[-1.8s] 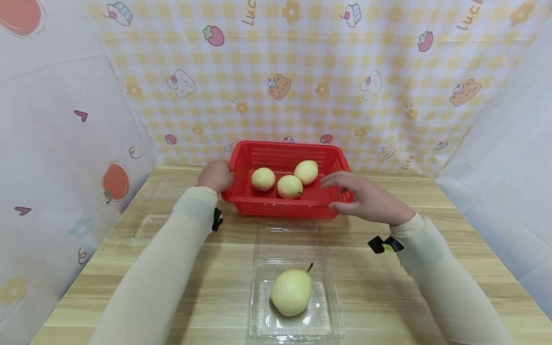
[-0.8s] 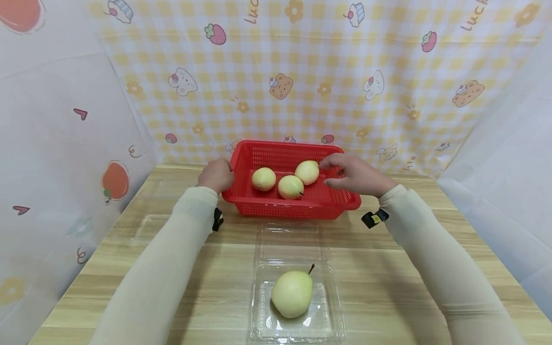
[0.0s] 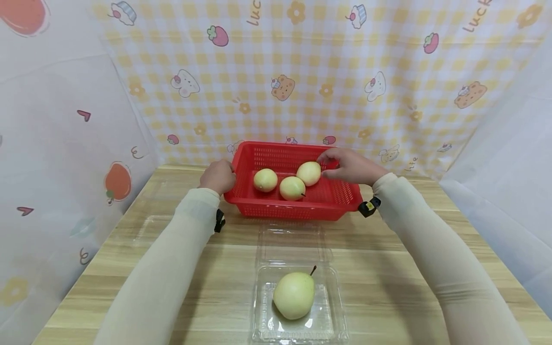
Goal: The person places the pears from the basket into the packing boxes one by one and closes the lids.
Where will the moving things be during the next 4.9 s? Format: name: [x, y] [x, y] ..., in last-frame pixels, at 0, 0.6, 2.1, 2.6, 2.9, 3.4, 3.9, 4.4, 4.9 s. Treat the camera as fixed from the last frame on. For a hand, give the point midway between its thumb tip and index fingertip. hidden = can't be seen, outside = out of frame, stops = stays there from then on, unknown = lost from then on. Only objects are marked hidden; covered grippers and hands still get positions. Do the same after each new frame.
right hand: [318, 170] [314, 162] [304, 163] [302, 168] [298, 172] [299, 177] stops

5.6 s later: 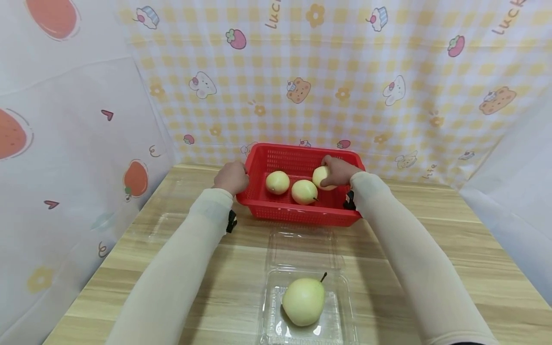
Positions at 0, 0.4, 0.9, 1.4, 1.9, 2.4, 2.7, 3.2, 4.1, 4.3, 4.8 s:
pale yellow pear: [323, 177] [324, 176] [323, 176] [325, 173] [327, 172] [329, 173] [329, 172] [329, 174] [332, 183] [331, 187] [328, 194]
right hand: [319, 177] [319, 176] [319, 177] [321, 173] [324, 172] [325, 174] [326, 173] [325, 175] [327, 186] [327, 190] [324, 196]

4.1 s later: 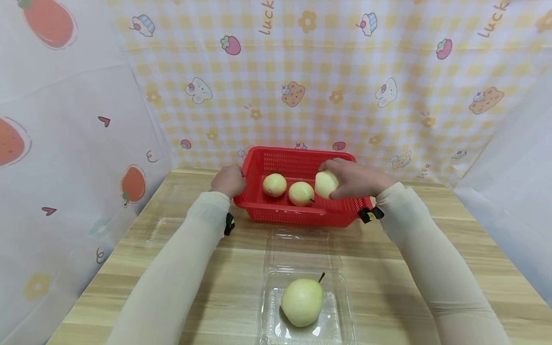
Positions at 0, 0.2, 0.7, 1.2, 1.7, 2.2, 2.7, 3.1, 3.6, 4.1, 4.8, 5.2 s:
pale yellow pear: [327, 184] [326, 188] [324, 194] [322, 200] [318, 208] [313, 218] [308, 225] [301, 237] [292, 252] [286, 264] [281, 279] [281, 290]
pale yellow pear with long stem: [302, 302] [302, 302] [302, 302] [302, 302] [302, 302] [302, 302] [302, 302] [302, 302] [302, 302] [302, 302] [302, 302] [313, 314]
right hand: [323, 186] [322, 190] [319, 197] [317, 202] [314, 211] [307, 221] [303, 230] [297, 243] [285, 257] [281, 269] [276, 286] [279, 295]

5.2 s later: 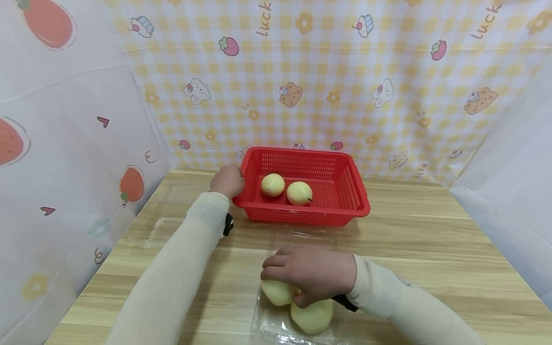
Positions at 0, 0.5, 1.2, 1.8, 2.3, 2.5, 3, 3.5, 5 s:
left hand: [237, 182] [237, 182] [238, 182] [238, 183] [237, 182] [237, 181] [244, 183] [263, 215] [262, 255]
right hand: [277, 293] [279, 298] [279, 296] [281, 283] [295, 259] [299, 253] [318, 238] [333, 236] [340, 271]

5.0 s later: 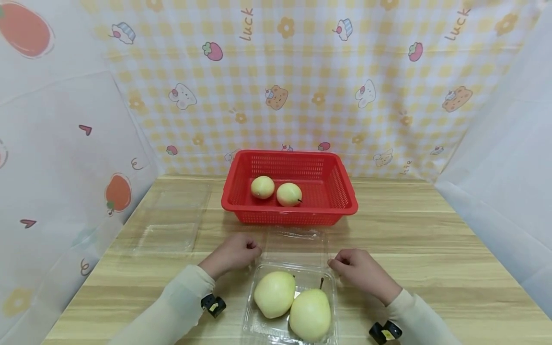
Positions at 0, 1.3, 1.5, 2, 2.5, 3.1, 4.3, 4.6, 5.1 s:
pale yellow pear: [274, 293] [278, 303] [279, 304] [280, 306] [279, 306] [281, 298] [281, 279] [281, 272] [281, 263]
pale yellow pear with long stem: [310, 315] [315, 323] [316, 324] [317, 325] [318, 325] [318, 316] [316, 293] [315, 286] [315, 274]
clear plastic clamshell box: [292, 287] [297, 288] [298, 288] [299, 289] [299, 288] [299, 281] [299, 271] stops
left hand: [253, 257] [256, 262] [256, 263] [256, 265] [256, 263] [256, 258] [256, 250] [253, 245] [254, 242]
right hand: [330, 269] [336, 272] [337, 271] [338, 272] [338, 271] [333, 262] [331, 255] [333, 254] [327, 252]

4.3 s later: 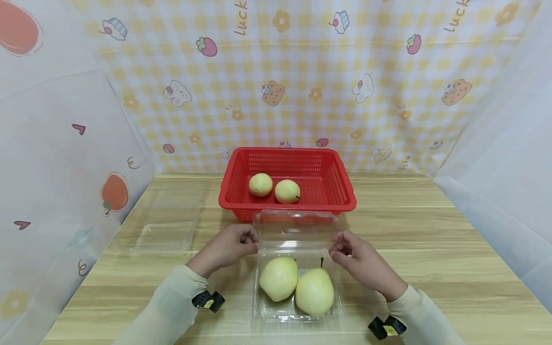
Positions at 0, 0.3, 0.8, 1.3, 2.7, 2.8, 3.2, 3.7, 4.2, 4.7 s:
pale yellow pear: [279, 278] [278, 270] [279, 261] [280, 253] [279, 244] stops
pale yellow pear with long stem: [314, 291] [313, 284] [313, 273] [312, 263] [310, 253] stops
clear plastic clamshell box: [297, 269] [296, 270] [296, 268] [295, 259] [295, 249] stops

